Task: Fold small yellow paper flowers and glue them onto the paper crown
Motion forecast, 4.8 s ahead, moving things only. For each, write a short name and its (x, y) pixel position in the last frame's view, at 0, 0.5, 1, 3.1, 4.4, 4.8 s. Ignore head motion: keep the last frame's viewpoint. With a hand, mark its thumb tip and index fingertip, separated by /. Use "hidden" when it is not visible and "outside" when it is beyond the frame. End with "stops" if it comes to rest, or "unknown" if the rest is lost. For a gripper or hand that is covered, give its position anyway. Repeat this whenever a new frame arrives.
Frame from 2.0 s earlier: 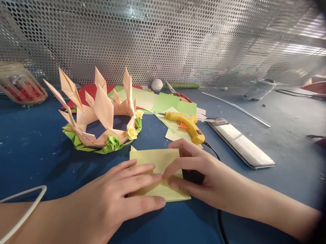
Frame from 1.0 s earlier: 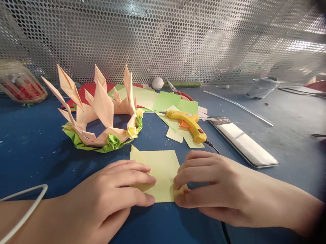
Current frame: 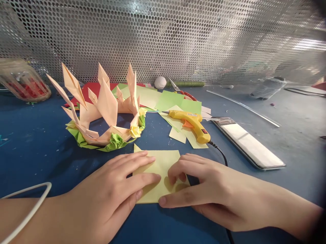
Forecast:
yellow folding paper: (160, 176) (160, 175) (160, 174) (162, 184) (151, 203) (151, 201)
left hand: (136, 185)/(161, 180) (134, 185)/(162, 181) (132, 187)/(164, 171) unknown
right hand: (184, 194)/(160, 208) (179, 208)/(155, 206) (174, 215)/(147, 210) (187, 192)/(184, 211) (157, 180)/(150, 187) (154, 185)/(150, 192)

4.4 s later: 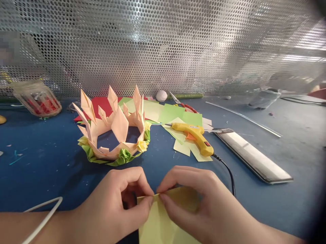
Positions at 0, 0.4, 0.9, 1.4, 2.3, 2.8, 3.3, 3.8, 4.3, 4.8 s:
yellow folding paper: (163, 220) (162, 218) (160, 218) (160, 209) (173, 210) (179, 181) (180, 209) (181, 183) (172, 218) (152, 219)
left hand: (156, 203)/(150, 208) (155, 199)/(148, 210) (146, 201)/(137, 212) (146, 193)/(132, 196) (153, 191)/(143, 198) (146, 182)/(141, 185) (160, 188)/(143, 196) (156, 187)/(142, 193) (161, 198)/(155, 209) (162, 212)/(162, 223)
right hand: (167, 196)/(160, 203) (164, 201)/(160, 208) (170, 206)/(163, 208) (175, 179)/(173, 182) (183, 186)/(191, 194) (192, 157)/(206, 170) (199, 199)/(203, 202) (221, 164)/(216, 181) (195, 183)/(165, 165) (166, 238)/(150, 182)

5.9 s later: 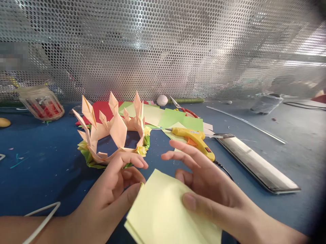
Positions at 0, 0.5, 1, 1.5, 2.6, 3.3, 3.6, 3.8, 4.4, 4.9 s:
yellow folding paper: (168, 211) (171, 207) (169, 216) (166, 215) (162, 215) (156, 211) (155, 212) (154, 211) (157, 213) (158, 214)
yellow rectangular paper offcut: hidden hidden hidden hidden hidden (183, 219) (190, 216) (191, 216) (187, 209) (188, 210)
left hand: (147, 182)/(141, 174) (138, 177)/(150, 176) (140, 200)/(164, 204) (150, 215)/(154, 204) (149, 211)/(163, 183) (145, 210)/(167, 209) (140, 208)/(159, 193) (144, 208)/(153, 189) (154, 214)/(164, 197) (156, 209)/(165, 195)
right hand: (183, 188)/(171, 144) (183, 169)/(171, 154) (169, 183)/(159, 179) (172, 181)/(159, 186) (175, 187)/(161, 198) (178, 188)/(168, 203) (181, 183)/(170, 164) (186, 194)/(172, 166) (189, 195)/(175, 161) (190, 196)/(174, 167)

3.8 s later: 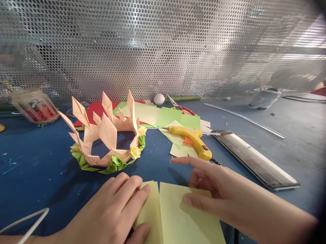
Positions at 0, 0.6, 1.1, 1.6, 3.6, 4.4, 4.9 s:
yellow rectangular paper offcut: (187, 217) (185, 210) (185, 211) (187, 211) (180, 184) (156, 151) (179, 133)
yellow hot glue gun: (194, 138) (194, 138) (194, 138) (194, 138) (194, 138) (192, 134) (204, 120)
left hand: (139, 210)/(149, 190) (147, 218)/(159, 199) (149, 212)/(161, 196) (142, 211)/(158, 209) (156, 243)/(167, 215) (149, 195)/(150, 166) (194, 151)/(188, 144)
right hand: (182, 194)/(168, 166) (186, 195)/(172, 161) (187, 195)/(171, 167) (189, 197)/(170, 170) (183, 180)/(165, 150) (191, 141)/(194, 132) (204, 131)/(207, 122)

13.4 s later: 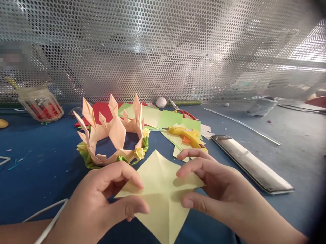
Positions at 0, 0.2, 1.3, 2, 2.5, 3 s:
yellow folding paper: (163, 193) (161, 202) (160, 210) (160, 212) (158, 219) (156, 227)
left hand: (148, 204)/(140, 192) (150, 224)/(143, 192) (158, 216)/(149, 217) (147, 209)/(156, 220) (147, 217)/(150, 236) (147, 221)/(152, 231)
right hand: (174, 200)/(177, 179) (171, 210)/(181, 193) (160, 215)/(165, 212) (167, 214)/(166, 227) (164, 221)/(162, 231) (164, 221)/(163, 234)

